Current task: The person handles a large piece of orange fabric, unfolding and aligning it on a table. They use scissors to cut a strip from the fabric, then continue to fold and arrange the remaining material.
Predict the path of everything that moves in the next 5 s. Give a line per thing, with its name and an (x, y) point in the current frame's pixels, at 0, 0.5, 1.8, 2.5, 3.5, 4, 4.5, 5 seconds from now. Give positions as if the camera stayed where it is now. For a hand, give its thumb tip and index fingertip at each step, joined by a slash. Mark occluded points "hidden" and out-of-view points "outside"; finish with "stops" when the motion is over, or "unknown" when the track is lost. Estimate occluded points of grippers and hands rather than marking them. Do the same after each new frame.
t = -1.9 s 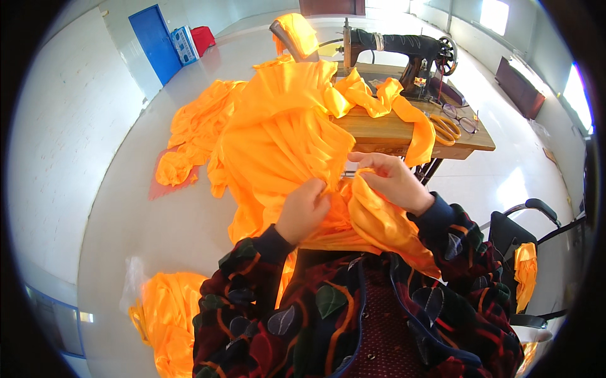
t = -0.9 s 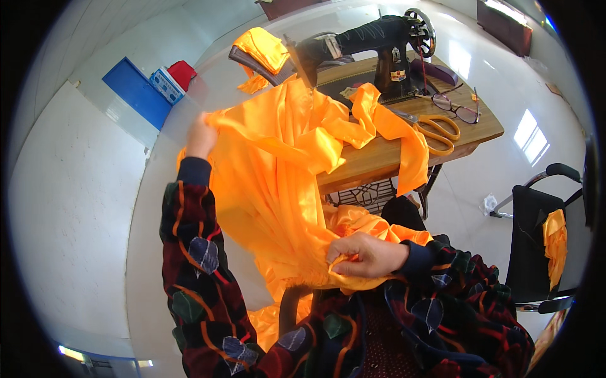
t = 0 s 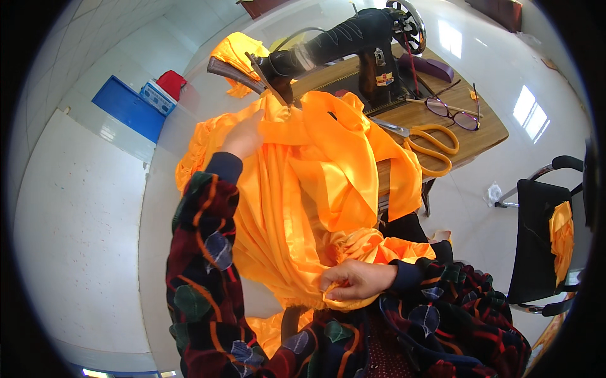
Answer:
large orange satin fabric: (279, 227) (275, 216) (263, 240) (284, 269) (264, 314) (283, 321) (286, 313) (299, 312)
long orange satin strip: (341, 156) (345, 132) stops
left hand: (260, 134)/(263, 114) (257, 104)/(261, 105) (196, 168)/(193, 169) (215, 277)/(219, 270) (172, 295)/(179, 293) (310, 308)/(302, 293) (309, 308)/(314, 312) (301, 297)/(308, 296)
right hand: (329, 299)/(325, 292) (330, 296)/(325, 292) (300, 279)/(299, 274) (332, 280)/(330, 274) (287, 277)/(287, 261) (324, 319)/(322, 310) (331, 315)/(327, 309) (334, 301)/(336, 293)

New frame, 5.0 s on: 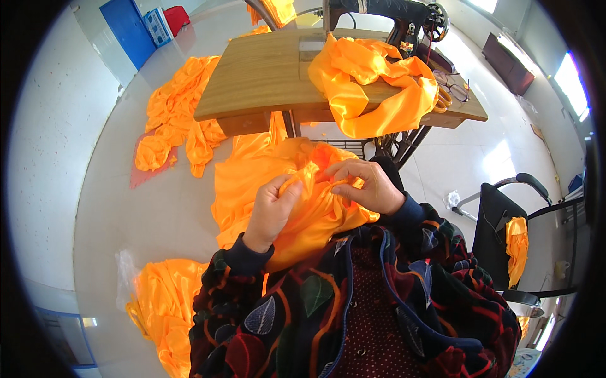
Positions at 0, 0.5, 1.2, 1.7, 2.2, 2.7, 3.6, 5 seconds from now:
large orange satin fabric: (289, 203) (293, 204) (294, 204) (294, 204) (295, 201) (274, 202) (332, 189) (362, 190)
left hand: (298, 182)/(304, 185) (306, 186)/(314, 182) (311, 195)/(316, 198) (312, 195)/(305, 202) (302, 194)/(294, 189) (252, 227)/(245, 227) (270, 221)/(260, 219) (342, 191)/(337, 183)
right hand: (334, 193)/(339, 183) (317, 179)/(321, 176) (318, 178)/(320, 175) (321, 189)/(312, 175) (318, 176)/(315, 171) (328, 136)/(326, 135) (485, 102)/(479, 98) (455, 147)/(452, 134)

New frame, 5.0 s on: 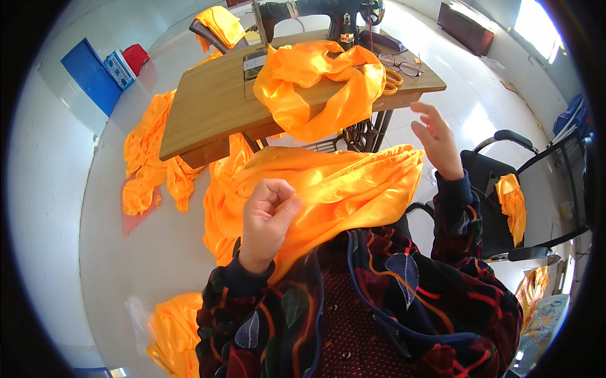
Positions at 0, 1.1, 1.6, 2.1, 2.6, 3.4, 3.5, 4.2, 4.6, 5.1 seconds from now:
large orange satin fabric: (317, 194) (297, 199) (293, 198) (293, 200) (289, 202) (298, 201) (297, 199) (292, 224) (321, 212) (330, 208)
left hand: (298, 200)/(291, 193) (276, 232)/(280, 227) (286, 250)/(295, 251) (281, 245)/(285, 241) (257, 237)/(258, 227) (264, 228)/(265, 234) (258, 214)/(259, 219) (188, 217)/(179, 208) (246, 187)/(244, 183) (266, 179)/(263, 181)
right hand: (413, 126)/(407, 113) (342, 194)/(335, 188) (342, 186)/(336, 182) (343, 183)/(338, 179) (347, 184)/(343, 179) (443, 136)/(442, 127) (455, 142)/(455, 133) (509, 171)/(509, 163) (503, 155)/(506, 147) (502, 173)/(501, 166)

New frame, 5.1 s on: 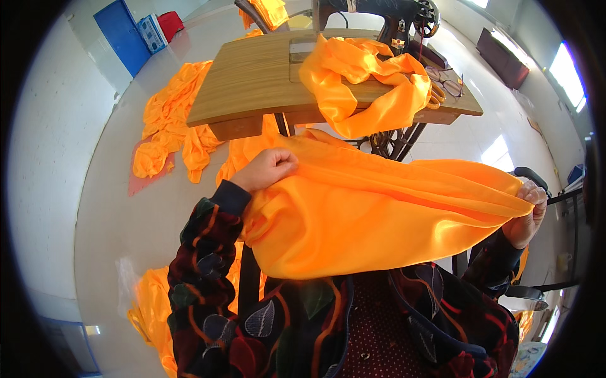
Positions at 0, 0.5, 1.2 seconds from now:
large orange satin fabric: (360, 208) (378, 206) (355, 196)
left hand: (295, 165)/(291, 167) (315, 154)/(310, 152) (193, 197)/(187, 199)
right hand: (524, 207)/(524, 201) (521, 214)/(522, 207) (484, 175)/(483, 173)

